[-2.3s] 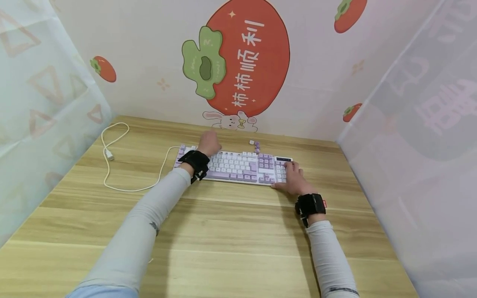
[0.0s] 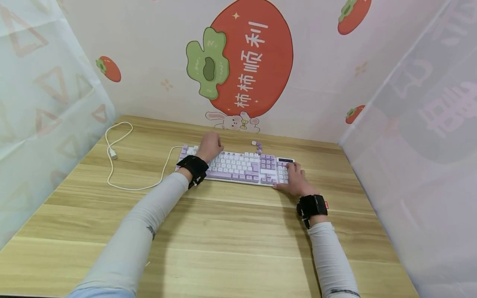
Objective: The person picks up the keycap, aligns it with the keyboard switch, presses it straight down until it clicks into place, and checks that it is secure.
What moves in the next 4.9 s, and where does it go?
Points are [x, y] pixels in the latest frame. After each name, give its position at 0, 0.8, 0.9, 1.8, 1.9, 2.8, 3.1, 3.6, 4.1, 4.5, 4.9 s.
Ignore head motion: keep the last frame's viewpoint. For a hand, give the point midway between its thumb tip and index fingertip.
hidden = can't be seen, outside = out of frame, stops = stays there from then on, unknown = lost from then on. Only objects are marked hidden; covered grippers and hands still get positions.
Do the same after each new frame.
left hand: [216, 149] [214, 153] [212, 152] [215, 150] [214, 150] [216, 150] [215, 151] [210, 156] [227, 152] [256, 153] [258, 157]

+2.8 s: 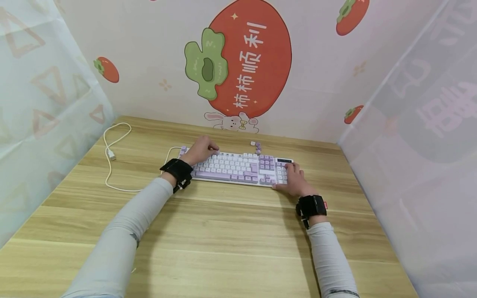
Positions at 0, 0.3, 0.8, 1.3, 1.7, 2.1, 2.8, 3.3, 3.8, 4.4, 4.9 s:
purple keycap: [259, 148] [259, 148] [259, 148] [259, 148] [259, 148] hidden hidden [238, 143] [232, 144] [227, 140] [227, 145]
left hand: [215, 150] [214, 152] [209, 156] [226, 152] [255, 153] [257, 157] [248, 143] [239, 143] [233, 145] [231, 140] [228, 144]

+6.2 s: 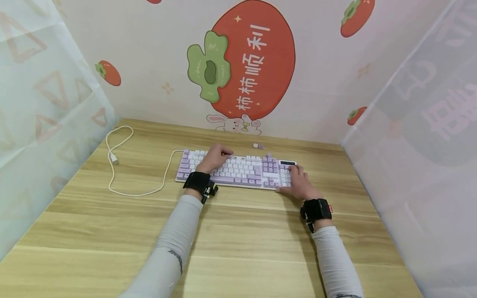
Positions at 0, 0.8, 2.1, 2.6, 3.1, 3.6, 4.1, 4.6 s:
purple keycap: [268, 156] [268, 156] [268, 156] [268, 156] [270, 156] [264, 148] [258, 140] [250, 141]
left hand: [228, 154] [221, 155] [226, 164] [238, 154] [266, 157] [263, 156] [259, 144] [251, 143]

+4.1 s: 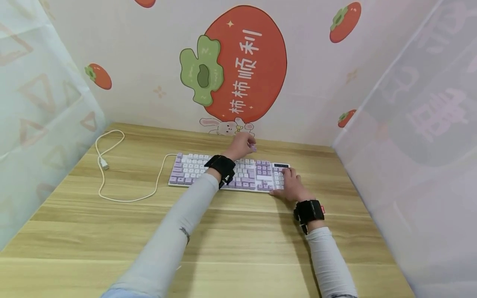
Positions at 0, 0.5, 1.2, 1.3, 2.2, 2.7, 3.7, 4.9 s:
purple keycap: [251, 142] [243, 144] [232, 147] [230, 150] hidden hidden hidden hidden
purple keycap: [254, 150] [254, 150] [254, 150] [254, 150] [254, 150] [254, 150] hidden [238, 148]
left hand: [253, 146] [245, 146] [230, 150] [228, 152] [224, 159] [225, 160] [261, 156] [237, 149]

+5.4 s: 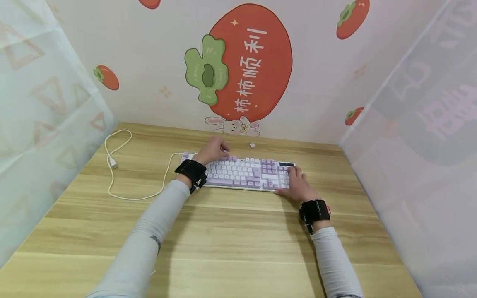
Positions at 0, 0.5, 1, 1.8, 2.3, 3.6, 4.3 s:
left hand: [226, 153] [222, 154] [225, 157] [214, 161] [218, 163] [246, 150] [245, 148]

